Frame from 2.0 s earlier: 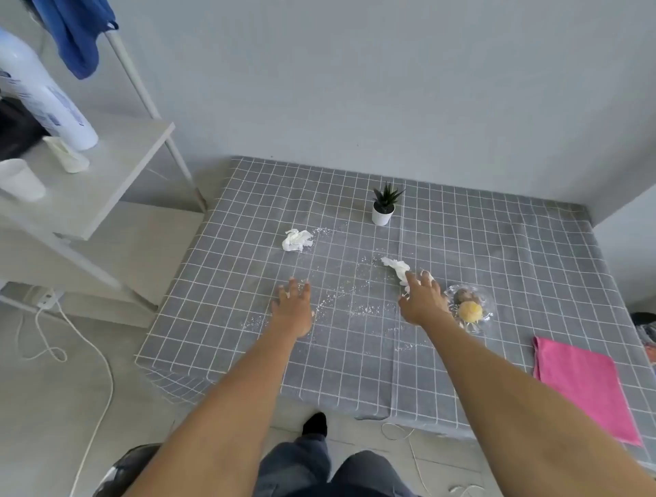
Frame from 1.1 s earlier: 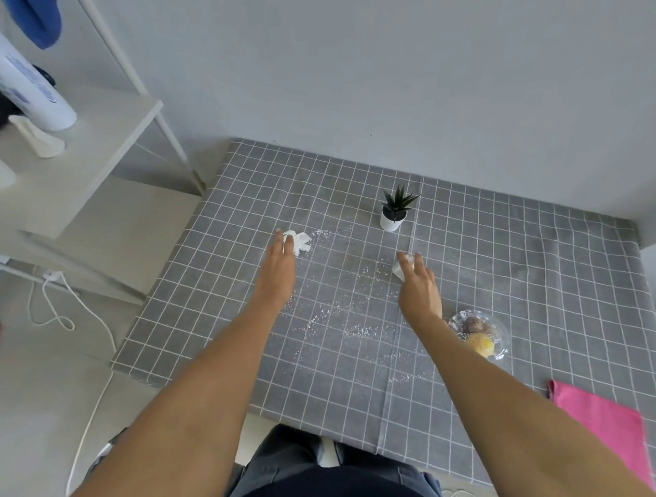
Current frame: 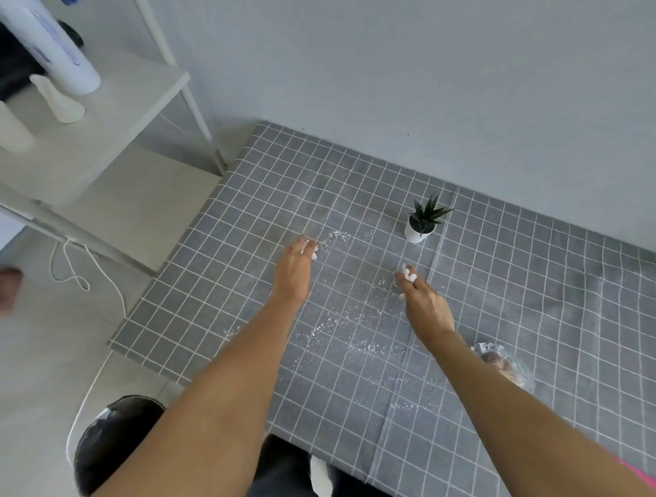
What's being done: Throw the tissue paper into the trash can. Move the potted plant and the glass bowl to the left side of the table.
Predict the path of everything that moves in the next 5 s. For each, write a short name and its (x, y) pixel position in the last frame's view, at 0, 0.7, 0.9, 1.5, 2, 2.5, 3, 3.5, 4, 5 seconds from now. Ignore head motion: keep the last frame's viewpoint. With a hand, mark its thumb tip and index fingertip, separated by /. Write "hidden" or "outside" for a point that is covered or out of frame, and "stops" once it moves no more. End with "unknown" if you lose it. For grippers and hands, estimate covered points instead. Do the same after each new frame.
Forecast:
crumpled white tissue: (311, 250) (169, 329) (126, 370) (67, 489) (118, 465) (143, 453) (167, 439) stops
crumpled white tissue: (409, 277) (262, 277) (215, 301) (122, 414) (147, 417) (157, 428) stops
left hand: (299, 261)/(309, 233) (136, 372)/(132, 334) (66, 431)/(64, 390) outside outside outside/(54, 482) (76, 489)/(36, 485) outside outside (275, 395)/(254, 343)
right hand: (421, 306)/(401, 277) (264, 313)/(229, 294) (202, 348)/(167, 331) outside (66, 479)/(49, 469) (106, 475)/(86, 447) (105, 470)/(87, 441) (20, 485)/(14, 451) outside (357, 400)/(367, 355)

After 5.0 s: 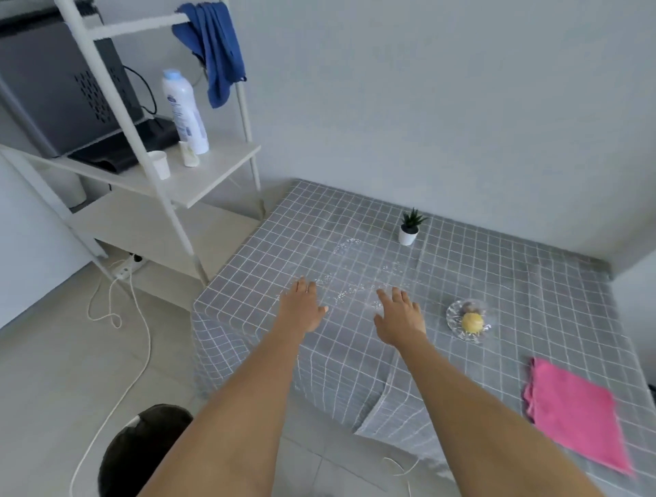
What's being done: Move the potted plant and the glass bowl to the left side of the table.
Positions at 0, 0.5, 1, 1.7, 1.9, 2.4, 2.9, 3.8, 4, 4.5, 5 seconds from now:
small plant in white pot: (409, 230) (409, 230) (409, 230) (409, 230) (409, 230) (412, 231) (381, 233) (272, 242) (275, 238) (279, 234) (278, 232)
glass bowl with food: (468, 320) (468, 320) (468, 320) (468, 320) (468, 320) (447, 301) (437, 294) (318, 236) (307, 228) (304, 218) (304, 216)
left hand: (325, 304)/(310, 276) (391, 301)/(382, 275) (399, 279)/(395, 255) (414, 251)/(398, 228) (417, 245)/(398, 226) (418, 238)/(406, 227) (387, 241)/(374, 228) (281, 246)/(264, 237) (282, 243)/(266, 235) (287, 237)/(267, 231) (285, 241)/(257, 228)
right hand: (377, 310)/(382, 284) (462, 326)/(478, 303) (446, 325)/(493, 304) (431, 292)/(468, 277) (427, 284)/(463, 268) (428, 284)/(464, 268) (418, 285)/(452, 265) (306, 247)/(319, 217) (296, 239)/(308, 210) (293, 228)/(307, 203) (305, 226)/(313, 200)

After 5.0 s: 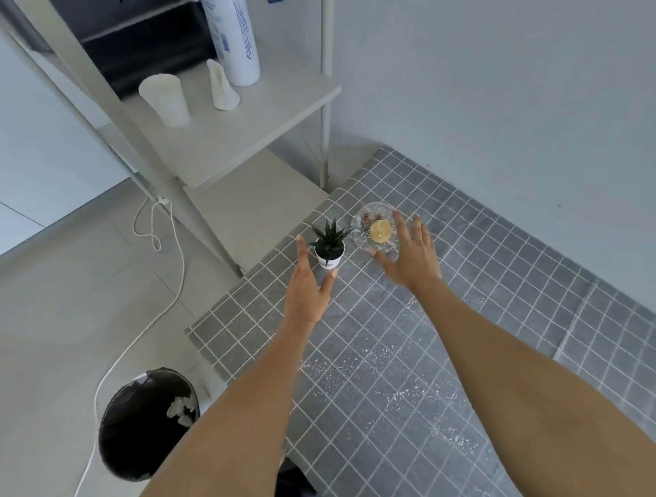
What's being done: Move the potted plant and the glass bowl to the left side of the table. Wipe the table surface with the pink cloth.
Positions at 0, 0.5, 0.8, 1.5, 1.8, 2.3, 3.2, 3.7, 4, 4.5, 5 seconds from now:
pink cloth: outside outside outside outside outside outside outside outside (483, 428) (429, 399) (413, 404)
left hand: (335, 269)/(299, 236) (374, 323)/(352, 288) (474, 382)/(457, 331) outside outside outside outside outside/(532, 463) (454, 399)/(457, 373) (376, 393)/(403, 364) (363, 345)/(378, 313)
right hand: (373, 248)/(399, 207) (447, 326)/(469, 299) (555, 429)/(579, 398) outside outside outside outside outside (531, 451)/(535, 404) (440, 451)/(453, 411) (417, 391)/(445, 370)

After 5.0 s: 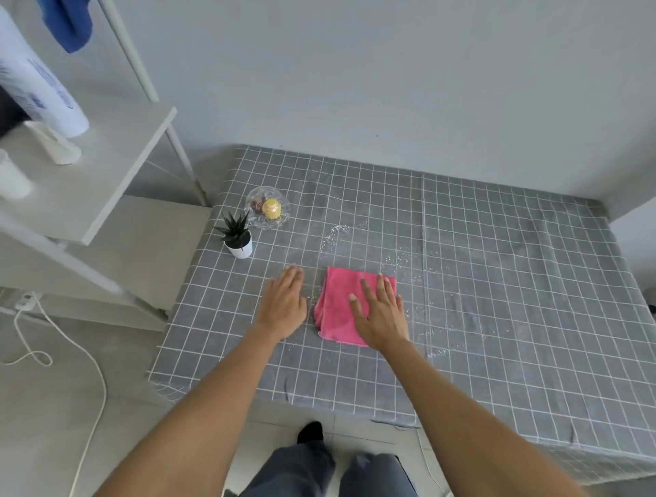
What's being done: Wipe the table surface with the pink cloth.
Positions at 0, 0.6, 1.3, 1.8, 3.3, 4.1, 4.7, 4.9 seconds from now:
pink cloth: (355, 305) (359, 308) (392, 318) (277, 332) (332, 353) (358, 359) (292, 332) (344, 337)
left hand: (302, 291)/(301, 264) (264, 285)/(263, 261) (253, 291)/(255, 267) (223, 298)/(226, 273) (216, 315)/(219, 289) stops
right hand: (352, 295)/(363, 274) (322, 295)/(345, 270) (373, 299)/(389, 279) (251, 321)/(261, 293) (308, 331)/(326, 309) (338, 337)/(355, 316) (266, 319)/(275, 293) (321, 319)/(333, 297)

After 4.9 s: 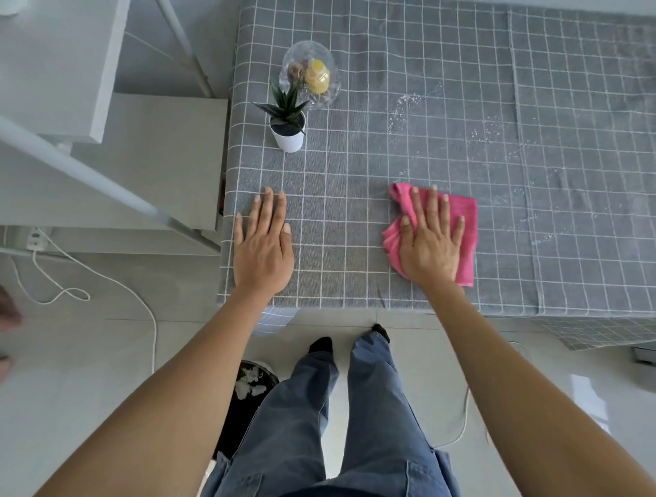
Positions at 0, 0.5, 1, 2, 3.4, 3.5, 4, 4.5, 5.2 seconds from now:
pink cloth: (433, 235) (356, 236) (469, 238) (472, 189) (455, 212) (465, 212) (419, 223) (421, 225) (415, 225)
left hand: (281, 225)/(276, 194) (282, 226)/(275, 193) (284, 224)/(276, 193) (336, 173)/(330, 143) (332, 174)/(328, 144) stops
right hand: (407, 217)/(417, 189) (323, 227)/(325, 194) (446, 217)/(460, 192) (447, 168)/(463, 144) (433, 193)/(440, 167) (442, 194)/(452, 168) (393, 207)/(396, 179) (396, 209)/(400, 181) (390, 209)/(391, 181)

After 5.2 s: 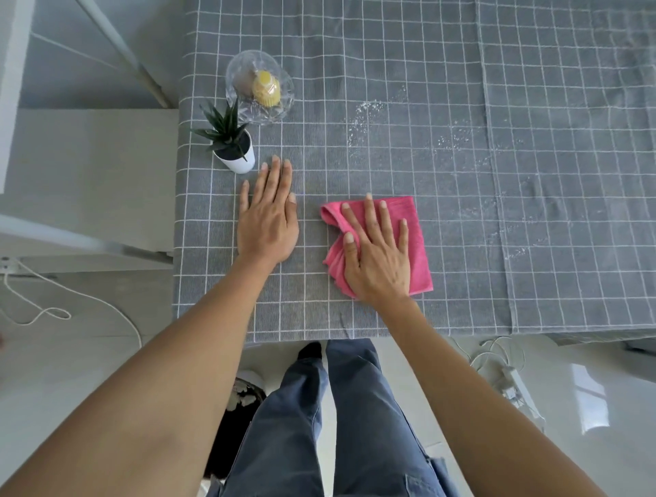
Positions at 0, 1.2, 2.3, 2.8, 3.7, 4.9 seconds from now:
pink cloth: (378, 247) (440, 174) (372, 139) (417, 124) (364, 150) (458, 151)
left hand: (287, 196)/(281, 162) (309, 142)/(304, 111) (308, 140)/(301, 109) (306, 142)/(300, 109) (306, 141)/(301, 110) (291, 156)/(283, 125)
right hand: (350, 231)/(351, 200) (418, 145)/(435, 123) (344, 120)/(353, 91) (390, 100)/(407, 75) (333, 137)/(335, 107) (437, 132)/(446, 105)

